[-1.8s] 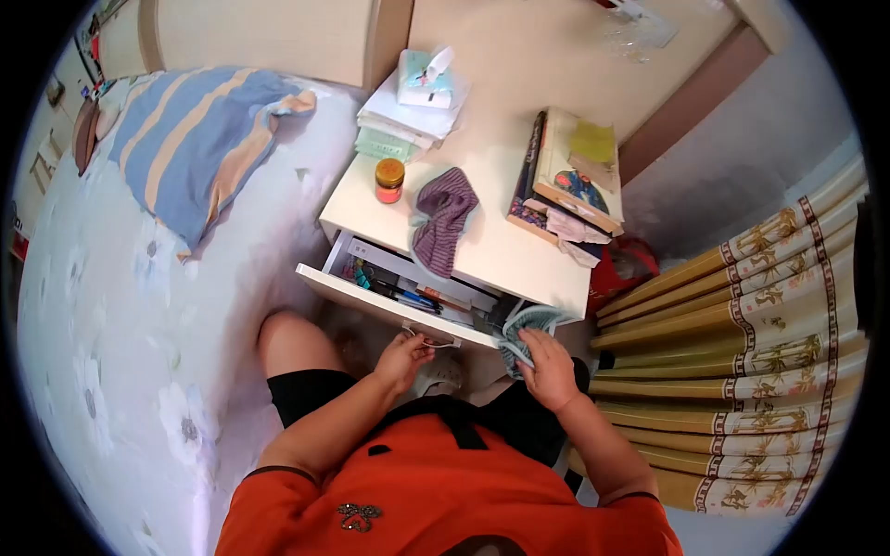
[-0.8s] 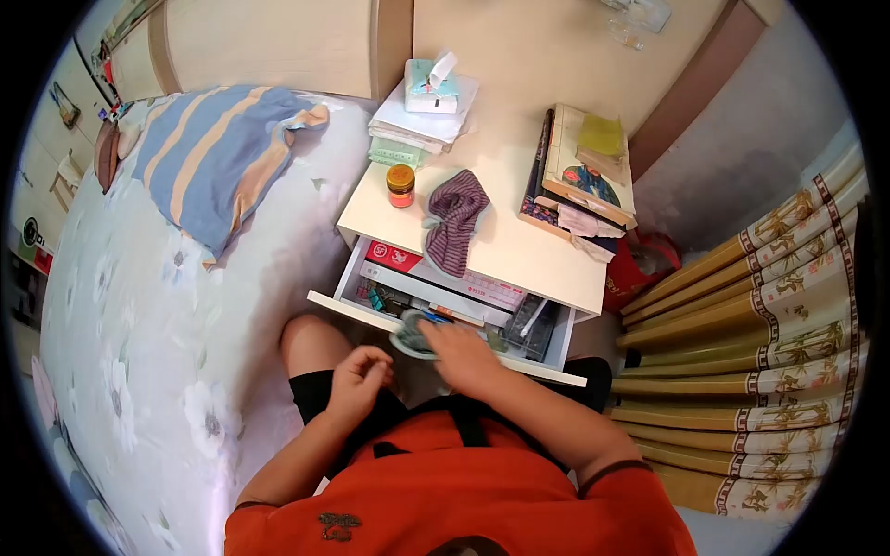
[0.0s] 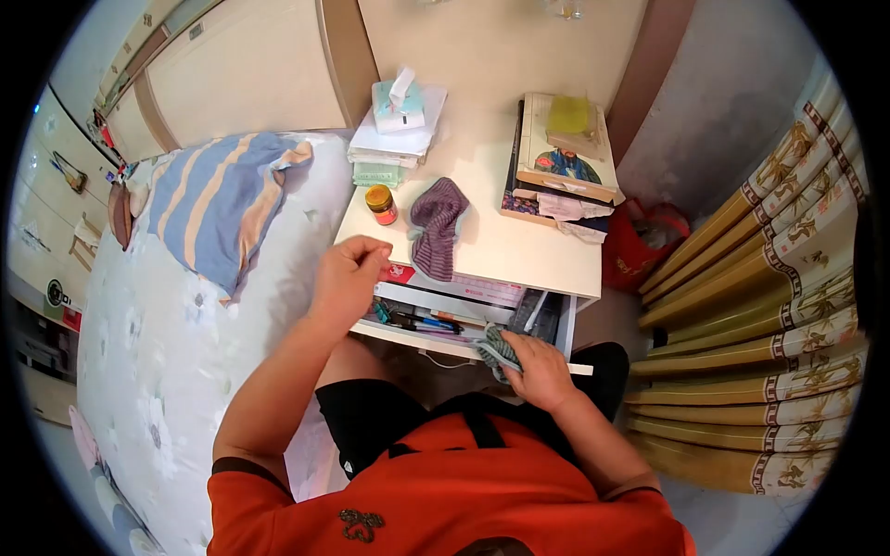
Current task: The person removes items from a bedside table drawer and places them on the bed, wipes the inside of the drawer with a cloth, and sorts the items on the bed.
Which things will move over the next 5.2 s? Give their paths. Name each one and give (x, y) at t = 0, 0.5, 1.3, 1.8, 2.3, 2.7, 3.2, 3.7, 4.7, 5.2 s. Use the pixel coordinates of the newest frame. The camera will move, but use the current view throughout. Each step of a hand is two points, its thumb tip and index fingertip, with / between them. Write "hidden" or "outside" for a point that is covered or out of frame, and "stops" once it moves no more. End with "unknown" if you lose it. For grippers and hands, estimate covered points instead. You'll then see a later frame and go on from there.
green striped cloth: (498, 349) (524, 339) (593, 318) (625, 306) (587, 286) (560, 321) (508, 242) (637, 287) (566, 280) (578, 289)
purple striped cloth: (437, 225) (437, 225) (437, 225) (437, 225) (437, 225) (437, 225) (442, 206) (431, 225) stops
left hand: (385, 252)/(390, 253) (424, 181)/(438, 188) (678, 413)/(715, 394) (478, 353)/(487, 322) (468, 357)/(466, 332) (465, 358)/(463, 332) (478, 235)/(476, 214) (538, 294)/(563, 258) (550, 300)/(561, 265) (536, 292)/(568, 262)
right hand: (509, 365)/(508, 334) (530, 355)/(539, 319) (500, 380)/(497, 352) (627, 315)/(633, 302) (584, 287)/(571, 288) (561, 326)/(555, 328) (494, 261)/(500, 231) (652, 290)/(639, 282) (568, 279)/(554, 283) (582, 289)/(572, 287)

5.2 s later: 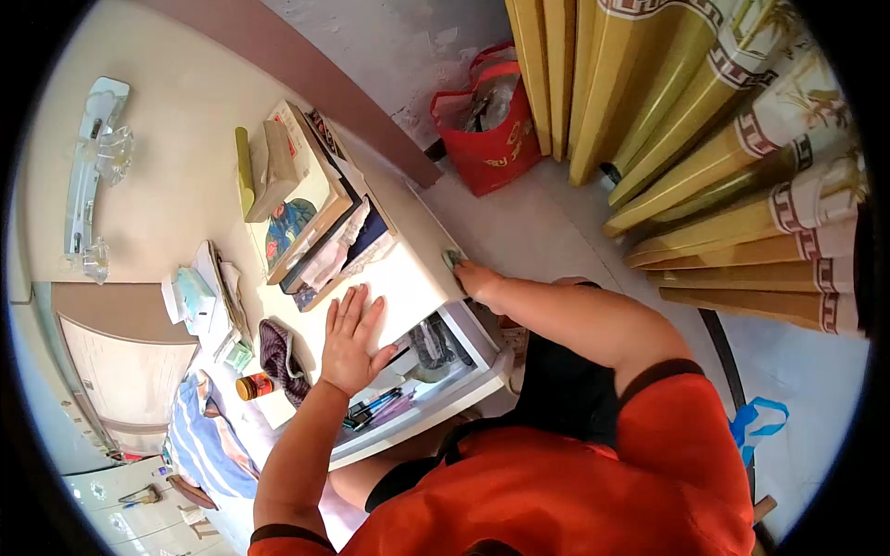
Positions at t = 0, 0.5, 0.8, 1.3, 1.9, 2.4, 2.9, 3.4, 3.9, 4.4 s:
green striped cloth: (453, 260) (466, 307) (434, 365) (360, 461) (291, 482) (299, 423) (316, 478) (425, 429) (372, 413) (382, 339)
white drawer: (414, 389) (414, 389) (414, 389) (414, 389) (373, 395) (373, 410) (369, 426) (367, 428) (344, 462) (344, 462)
purple striped cloth: (281, 360) (281, 360) (281, 360) (281, 360) (281, 360) (281, 360) (281, 360) (281, 360) (281, 360) (260, 337)
left hand: (388, 350)/(381, 301) (385, 352)/(371, 311) (385, 450)/(374, 435) (376, 472)/(333, 460) (303, 490)/(288, 488) (304, 434)/(292, 427) (316, 499)/(319, 487) (435, 465)/(429, 444) (339, 446)/(307, 424) (262, 374)/(237, 351)
right hand: (452, 263)/(450, 259) (455, 287)/(447, 290) (461, 402)/(439, 378) (374, 464)/(351, 450) (436, 435)/(432, 416) (449, 447)/(448, 438) (450, 446)/(450, 437) (456, 445)/(451, 429) (379, 412)/(348, 384) (411, 358)/(361, 331)

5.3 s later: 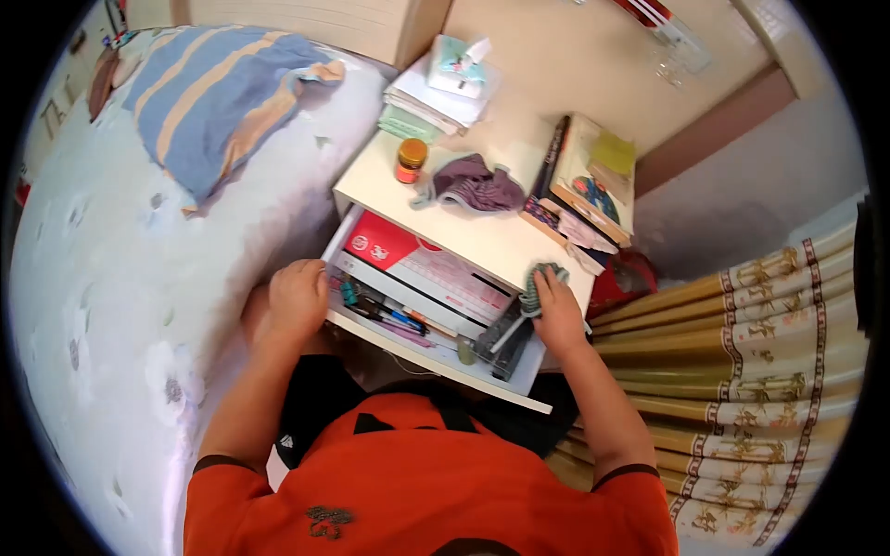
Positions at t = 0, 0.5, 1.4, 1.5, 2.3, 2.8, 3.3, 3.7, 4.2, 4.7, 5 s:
green striped cloth: (538, 285) (542, 339) (498, 392) (466, 380) (448, 362) (413, 314) (327, 244) (334, 243) (319, 247) (325, 242) (336, 244)
left hand: (322, 275)/(321, 265) (323, 273)/(323, 267) (325, 274)/(323, 269) (326, 273)/(324, 271) (323, 275)/(322, 268) (424, 312)/(423, 288) (326, 256)/(331, 229) (332, 259)/(337, 224) (317, 261)/(324, 225) (322, 256)/(328, 224) (334, 265)/(334, 236)
right hand: (537, 318)/(538, 272) (540, 339)/(547, 337) (493, 401)/(492, 383) (460, 387)/(460, 372) (447, 369)/(440, 355) (403, 359)/(421, 275) (553, 456)/(570, 442) (488, 521)/(502, 510) (491, 535)/(502, 525) (507, 540)/(511, 531) (567, 437)/(588, 413)

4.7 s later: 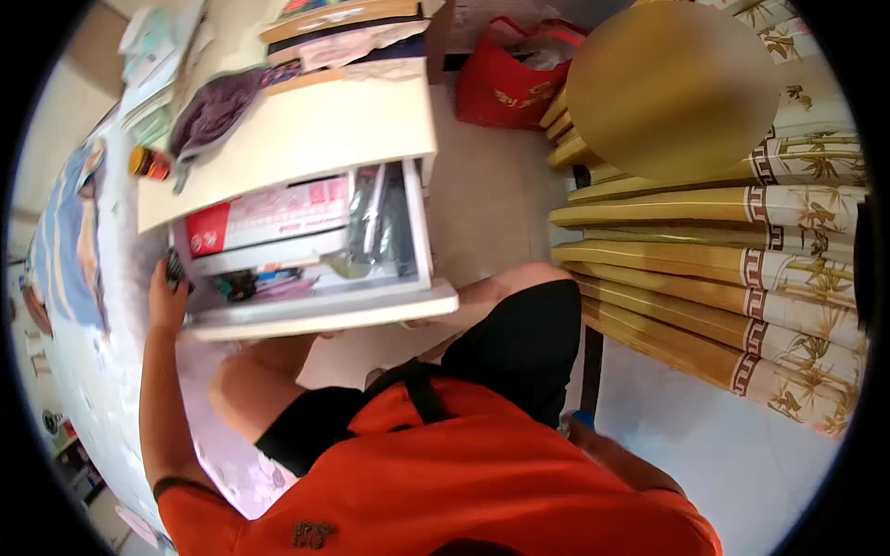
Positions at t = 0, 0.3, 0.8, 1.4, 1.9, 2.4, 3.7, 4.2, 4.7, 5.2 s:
green striped cloth: (174, 270) (177, 266) (187, 306) (165, 291) (167, 277) (170, 260) (390, 328) (385, 334) (358, 337) (315, 341)
white drawer: (306, 253) (306, 253) (296, 258) (321, 264) (301, 269) (293, 258) (262, 245) stops
red and white flat bag: (267, 222) (267, 222) (267, 222) (267, 222) (267, 222) (267, 222) (270, 226) (249, 229) (204, 411) (145, 423)
left hand: (179, 282)/(166, 255) (187, 283)/(173, 261) (196, 324)/(179, 307) (176, 297)/(162, 279) (201, 313)/(195, 298) (182, 274)/(167, 258) (236, 277)/(236, 278) (223, 270)/(234, 257) (160, 468)/(153, 432) (148, 477)/(141, 454)
right hand: (557, 435)/(561, 419) (482, 350)/(492, 303) (383, 361)/(384, 349) (476, 366)/(467, 352) (429, 372)/(429, 337) (360, 370)/(371, 353) (403, 342)/(392, 316) (396, 345)/(388, 317) (409, 330)/(402, 299) (322, 354)/(302, 303)

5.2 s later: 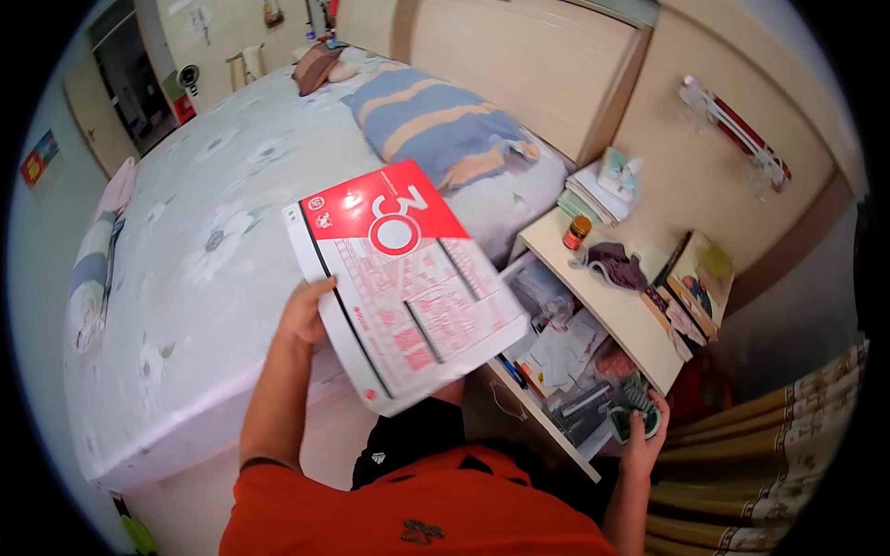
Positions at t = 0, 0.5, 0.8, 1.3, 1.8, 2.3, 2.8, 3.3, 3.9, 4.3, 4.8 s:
green striped cloth: (634, 409) (427, 275) (323, 279) (284, 250) (346, 236) (396, 337) (571, 437) stops
red and white flat bag: (403, 281) (328, 266) stops
left hand: (334, 281)/(346, 268) (281, 260)/(259, 241) (298, 274)/(281, 254) (272, 267)/(252, 253) (299, 271)/(284, 254) (299, 270)/(285, 252) (411, 257)/(418, 236) (564, 350)/(532, 331) (578, 351)/(550, 350) (573, 358)/(561, 365) (547, 373)/(537, 379)
right hand: (635, 415)/(649, 394) (430, 297)/(428, 254) (328, 294)/(317, 269) (279, 273)/(273, 250) (348, 262)/(340, 240) (412, 348)/(394, 329) (580, 444)/(586, 426) stops

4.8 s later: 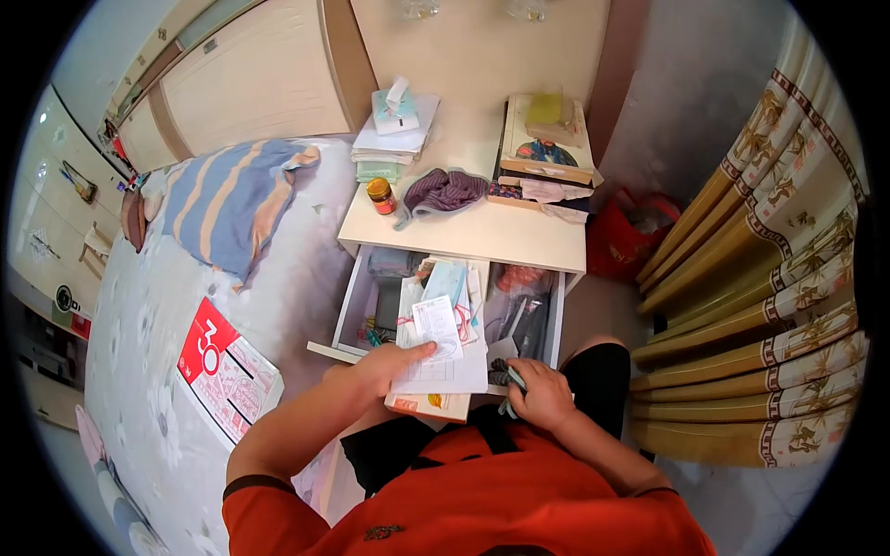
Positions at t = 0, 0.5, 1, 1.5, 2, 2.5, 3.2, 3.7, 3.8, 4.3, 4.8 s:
stack of papers and book: (439, 336) (385, 349) (239, 306) (237, 299) stops
gray and brown flat cases: (388, 300) (388, 300) (388, 300) (388, 300) (388, 300) (393, 292) (386, 298) (379, 280) (392, 277) (466, 256) (528, 235)
left hand: (432, 347)/(436, 353) (380, 379)/(389, 370) (236, 308)/(247, 310) (224, 294)/(225, 315) (226, 277)/(207, 272) (412, 309)/(380, 292) (387, 295)/(385, 284) (370, 272)/(366, 261) (378, 268)/(378, 262) (453, 254)/(451, 247) (479, 267)/(469, 249)

